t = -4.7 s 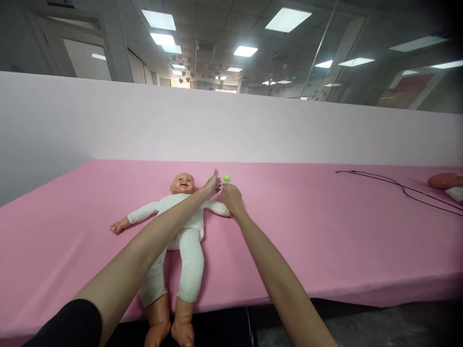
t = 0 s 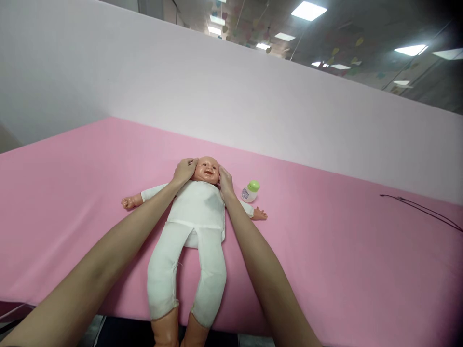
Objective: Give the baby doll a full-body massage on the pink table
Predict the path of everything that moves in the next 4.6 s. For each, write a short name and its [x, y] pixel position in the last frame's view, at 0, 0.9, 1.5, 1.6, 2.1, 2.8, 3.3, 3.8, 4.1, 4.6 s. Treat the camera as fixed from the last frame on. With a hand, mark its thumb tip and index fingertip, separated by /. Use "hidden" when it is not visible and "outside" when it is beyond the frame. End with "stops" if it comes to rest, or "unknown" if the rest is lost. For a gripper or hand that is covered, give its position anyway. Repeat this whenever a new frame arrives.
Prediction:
left hand: [201, 157]/[201, 167] [206, 159]/[201, 168] [205, 181]/[207, 158] [204, 175]/[207, 162] [206, 178]/[206, 165] [202, 164]/[206, 167] [202, 176]/[199, 161] [160, 197]/[150, 198] [150, 194]/[153, 187] [160, 171]/[155, 172]
right hand: [218, 163]/[213, 166] [217, 163]/[214, 165] [206, 182]/[208, 161] [208, 182]/[209, 161] [206, 182]/[209, 162] [214, 169]/[212, 162] [208, 181]/[216, 171] unknown

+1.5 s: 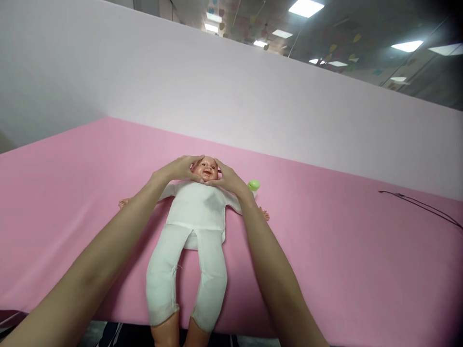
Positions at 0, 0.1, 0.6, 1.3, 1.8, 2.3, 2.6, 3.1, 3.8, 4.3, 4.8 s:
left hand: [204, 181]/[205, 157] [203, 174]/[205, 161] [205, 178]/[205, 165] [201, 164]/[204, 167] [201, 175]/[197, 161] [158, 198]/[148, 199] [147, 196]/[151, 188] [158, 171]/[152, 172] [160, 172]/[160, 174] [180, 194]/[182, 187] [158, 172]/[161, 179]
right hand: [204, 181]/[206, 160] [207, 182]/[208, 160] [205, 181]/[208, 162] [213, 169]/[210, 162] [207, 181]/[215, 170] unknown

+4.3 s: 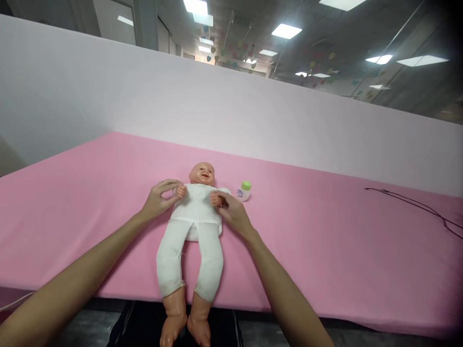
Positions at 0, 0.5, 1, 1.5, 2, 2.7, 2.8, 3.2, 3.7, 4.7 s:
left hand: [182, 194]/[183, 188] [163, 176]/[165, 183] [190, 204]/[193, 198] [163, 174]/[164, 182] [186, 194]/[187, 189] [190, 204]/[193, 196] [189, 201]/[191, 193] [159, 172]/[161, 179] [181, 189]/[181, 185] [149, 182]/[154, 182]
right hand: [216, 203]/[215, 193] [226, 193]/[231, 188] [212, 214]/[209, 203] [224, 194]/[227, 188] [212, 208]/[213, 196] [210, 214]/[207, 202] [210, 213]/[208, 201] [219, 197]/[221, 188] [212, 208]/[212, 196] [252, 193]/[255, 194]

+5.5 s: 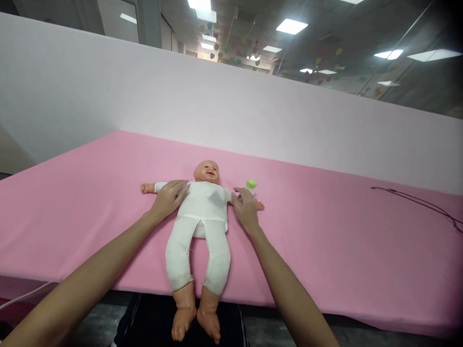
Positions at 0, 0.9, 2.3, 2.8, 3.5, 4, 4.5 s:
left hand: [186, 189]/[191, 183] [241, 174]/[240, 181] [223, 173]/[237, 183] [193, 197]/[194, 186] [185, 194]/[185, 184] [159, 198]/[147, 195] [165, 174]/[157, 173]
right hand: [234, 193]/[231, 189] [249, 191]/[246, 183] [211, 216]/[222, 184] [223, 198]/[226, 198] [222, 199]/[224, 196] [256, 199]/[262, 210] unknown

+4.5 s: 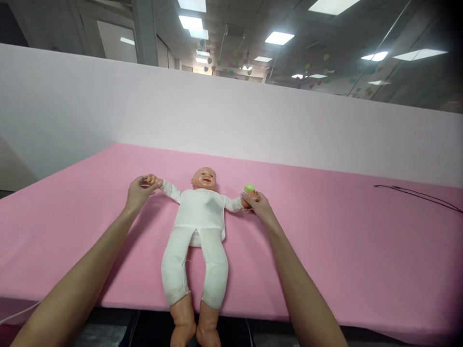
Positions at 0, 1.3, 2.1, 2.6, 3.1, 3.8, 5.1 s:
left hand: [162, 183]/[154, 183] [175, 191]/[174, 191] [176, 187]/[171, 199] [168, 211]/[168, 207] unknown

